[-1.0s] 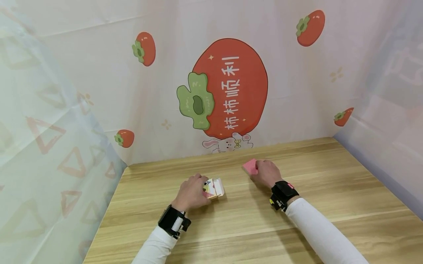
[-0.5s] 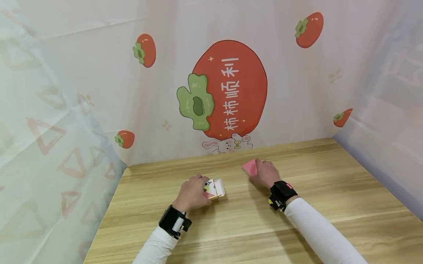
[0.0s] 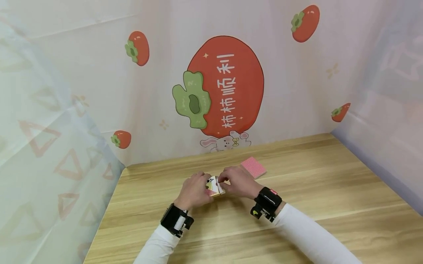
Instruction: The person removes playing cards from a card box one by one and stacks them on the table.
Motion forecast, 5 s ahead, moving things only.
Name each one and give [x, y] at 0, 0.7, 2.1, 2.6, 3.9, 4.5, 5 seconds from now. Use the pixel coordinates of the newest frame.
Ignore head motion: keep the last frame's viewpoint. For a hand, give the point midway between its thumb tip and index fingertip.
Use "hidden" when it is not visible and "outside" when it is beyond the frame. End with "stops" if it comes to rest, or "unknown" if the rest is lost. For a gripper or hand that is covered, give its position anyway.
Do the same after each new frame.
playing card box: [213, 186] [212, 185] [210, 186] [208, 185] [203, 177] stops
pink-backed playing card: hidden hidden [223, 188] [224, 183] [250, 163] stops
left hand: [208, 190] [210, 188] [207, 191] [203, 189] [196, 182] stops
right hand: [217, 185] [217, 186] [219, 191] [226, 188] [250, 170] stops

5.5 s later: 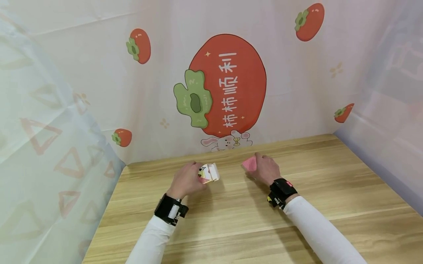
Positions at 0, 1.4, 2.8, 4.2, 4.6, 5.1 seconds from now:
playing card box: [208, 173] [218, 165] [211, 168] [213, 170] [213, 170] [210, 167]
pink-backed playing card: [250, 164] [240, 156] stops
pink-backed playing card: hidden [225, 161] [221, 169] [225, 171] [226, 171] [238, 160]
left hand: [201, 177] [215, 167] [208, 172] [210, 174] [211, 173] [203, 171]
right hand: [249, 164] [223, 164] [217, 170] [219, 175] [221, 176] [239, 167]

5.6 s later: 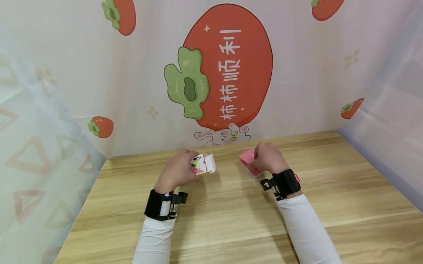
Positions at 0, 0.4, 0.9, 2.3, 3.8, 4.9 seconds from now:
left hand: [195, 168] [196, 168] [196, 168] [202, 171] stops
right hand: [250, 167] [249, 169] [248, 169] [218, 159] [216, 166] [213, 169]

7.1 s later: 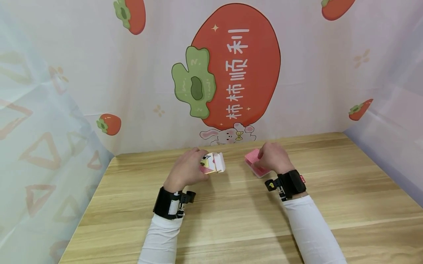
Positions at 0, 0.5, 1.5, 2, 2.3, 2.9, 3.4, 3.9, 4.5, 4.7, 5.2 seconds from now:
pink-backed playing card: [253, 157] [252, 160] [252, 160] [252, 160] [252, 161] [252, 160] [253, 162] [258, 171] stops
left hand: [204, 167] [204, 167] [206, 168] [207, 168] [207, 168] [207, 168] [207, 168] [211, 169] stops
right hand: [254, 164] [253, 168] [252, 169] [253, 168] [252, 168] [253, 164] [246, 155] [218, 167] [222, 162] [225, 159] [223, 166]

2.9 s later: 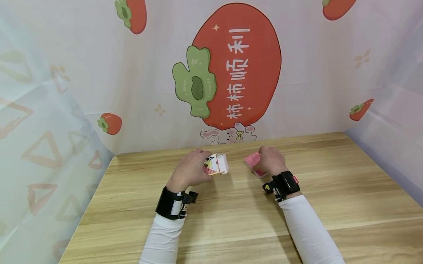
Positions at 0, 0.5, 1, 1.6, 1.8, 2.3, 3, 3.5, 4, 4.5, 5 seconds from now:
pink-backed playing card: [252, 160] [253, 161] [259, 171] stops
pink-backed playing card: hidden hidden hidden [226, 161] [227, 163] [230, 163] [230, 165] [238, 159] [250, 155] [252, 158] [253, 159]
right hand: [253, 164] [247, 155] [219, 166] [223, 162] [225, 159] [223, 166] [225, 172] [236, 166] [251, 162] [252, 165] [253, 167]

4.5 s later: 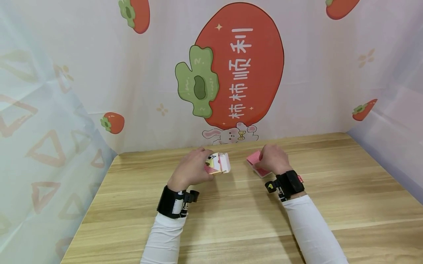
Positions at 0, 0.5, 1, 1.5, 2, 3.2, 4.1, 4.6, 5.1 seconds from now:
pink-backed playing card: [254, 158] [254, 159] [254, 160] [254, 160] [255, 160] [254, 159] [264, 166] stops
right hand: [254, 165] [255, 167] [255, 167] [254, 167] [255, 168] [254, 160] [222, 168] [226, 163] [229, 158]

